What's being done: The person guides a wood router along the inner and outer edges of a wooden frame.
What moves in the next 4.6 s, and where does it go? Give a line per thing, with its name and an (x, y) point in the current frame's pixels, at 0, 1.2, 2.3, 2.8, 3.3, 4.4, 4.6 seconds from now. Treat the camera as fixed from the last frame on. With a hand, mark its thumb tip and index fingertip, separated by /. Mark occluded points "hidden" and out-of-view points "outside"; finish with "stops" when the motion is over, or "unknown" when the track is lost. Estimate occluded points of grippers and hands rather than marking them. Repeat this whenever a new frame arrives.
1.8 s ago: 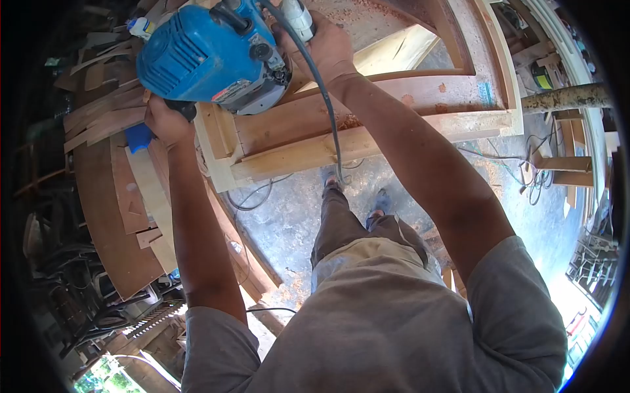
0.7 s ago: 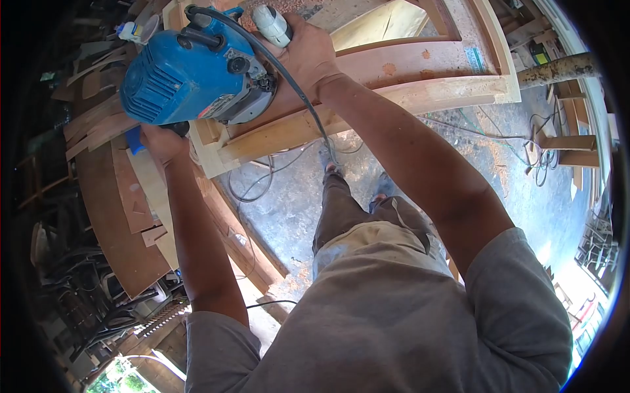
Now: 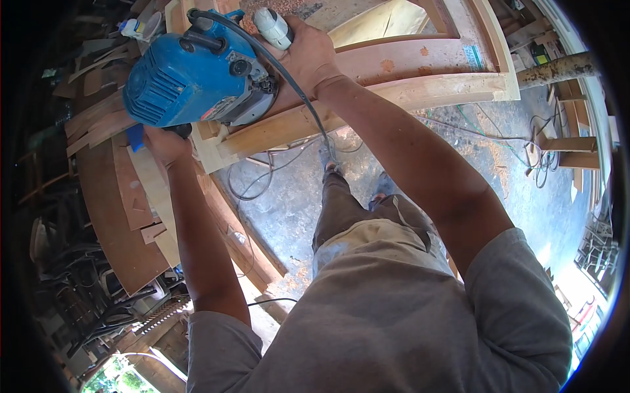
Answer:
blue corded wood router: (200, 74) (202, 83) (188, 29) (189, 18) outside outside outside
left hand: (144, 112)/(155, 98) (163, 115)/(157, 105) (139, 70)/(148, 61) (141, 57)/(146, 49) (137, 29)/(146, 25) (139, 8)/(153, 9) (141, 5)/(152, 6)
right hand: (251, 43)/(279, 30) (256, 42)/(274, 30) outside outside outside outside unknown

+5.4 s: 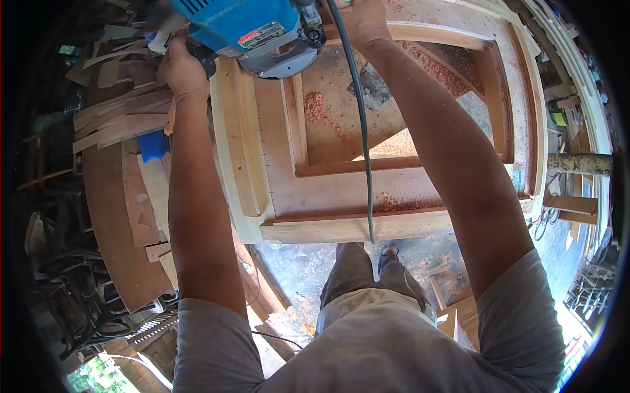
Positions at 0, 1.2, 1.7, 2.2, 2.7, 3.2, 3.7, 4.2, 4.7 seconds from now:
blue corded wood router: (248, 20) (247, 94) (252, 145) (262, 172) (264, 176) (287, 189) (304, 196) (310, 194) (318, 192)
left hand: (179, 30)/(197, 36) (190, 119)/(183, 109) (211, 168)/(188, 152) (209, 187)/(197, 176) (197, 196)/(201, 178) (172, 183)/(175, 162) (176, 173)/(189, 154) (183, 170)/(192, 149) (190, 170)/(201, 146)
right hand: outside (326, 85)/(351, 68) (334, 132)/(356, 110) (340, 153)/(357, 137) (333, 157)/(352, 138) (339, 148)/(347, 133) (348, 138)/(348, 125) (356, 136)/(359, 129) (369, 127)/(371, 128)

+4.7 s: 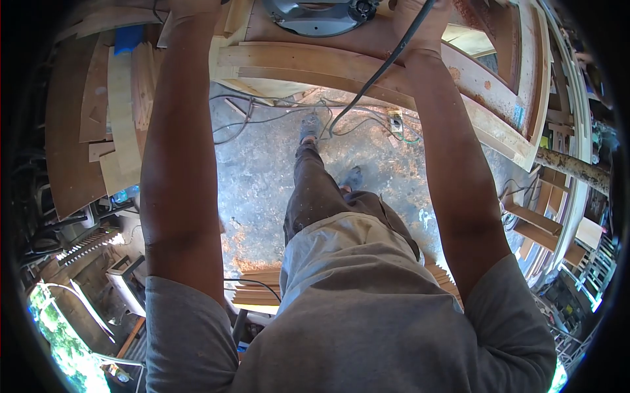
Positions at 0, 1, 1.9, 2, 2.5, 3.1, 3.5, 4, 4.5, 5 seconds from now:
blue corded wood router: (318, 12) (307, 5) (371, 10) (375, 10) (412, 26) (479, 67) (500, 81) (508, 90) (515, 100) (519, 98)
left hand: outside outside outside outside outside outside outside/(502, 8) (522, 9)/(510, 14) (539, 27)/(529, 34) (541, 28)/(529, 34)
right hand: outside outside outside outside/(454, 5) (491, 27)/(485, 31) (534, 84)/(534, 74) (541, 102)/(540, 95) (549, 114)/(555, 107) (553, 126)/(561, 123) (554, 125)/(559, 122)

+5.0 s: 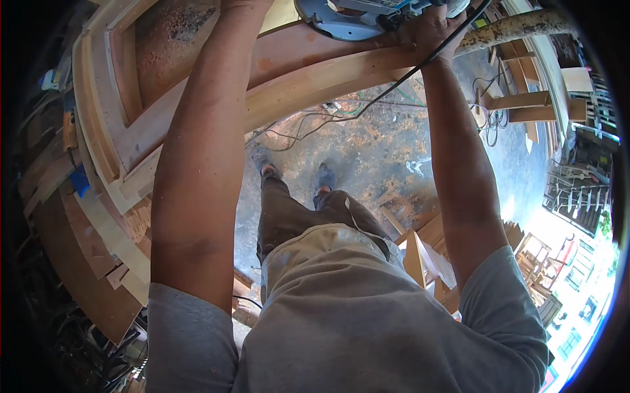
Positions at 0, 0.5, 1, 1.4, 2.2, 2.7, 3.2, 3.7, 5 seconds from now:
blue corded wood router: (356, 12) outside outside (365, 5) (341, 14) (316, 19) (278, 27) (241, 39) (156, 89)
left hand: outside outside outside outside outside outside outside (121, 30)/(140, 27) (80, 112)/(82, 98)
right hand: outside outside outside (433, 3)/outside outside outside outside outside (193, 9)/outside

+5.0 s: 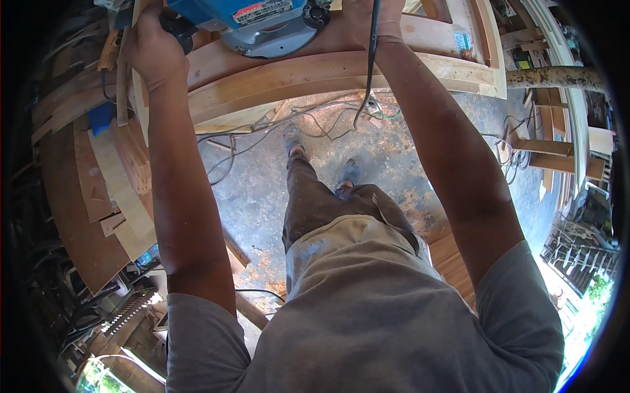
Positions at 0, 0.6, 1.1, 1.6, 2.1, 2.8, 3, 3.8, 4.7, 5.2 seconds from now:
blue corded wood router: (254, 15) (213, 19) (177, 28) (149, 36) (149, 43) (167, 33) (173, 29) outside outside outside
left hand: (151, 12)/(157, 1) (127, 33)/(135, 24) (110, 59)/(114, 48) (94, 77)/(94, 68) (122, 81)/(104, 74) (108, 80)/(109, 71) (127, 71)/(115, 65) outside outside (164, 5)/(181, 16)

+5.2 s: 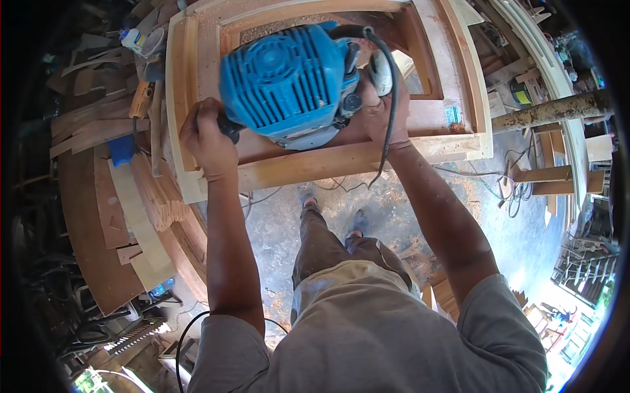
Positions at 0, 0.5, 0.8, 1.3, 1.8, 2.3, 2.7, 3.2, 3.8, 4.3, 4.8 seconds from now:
blue corded wood router: (288, 86) (194, 119) (195, 123) (221, 120) (296, 96) (330, 92) (363, 83) (424, 82) (465, 86) (472, 83) (467, 71)
left hand: (208, 98)/(223, 108) (157, 146)/(153, 140) (162, 150)/(142, 141) (184, 134)/(159, 121) (215, 82)/(227, 95) (252, 54)/(260, 70) (288, 33)/(294, 49) (366, 23)/(364, 35) (430, 24)/(419, 37) (437, 23)/(430, 33) (424, 9)/(425, 28)
right hand: (356, 75)/(367, 63) (249, 88)/(270, 77) (246, 87)/(268, 74) (284, 89)/(299, 77) (363, 97)/(374, 91) (385, 112)/(404, 106) (412, 110)/(427, 108) (459, 114)/(465, 115) (490, 124)/(495, 124) (494, 120)/(499, 118) (493, 106)/(495, 100)

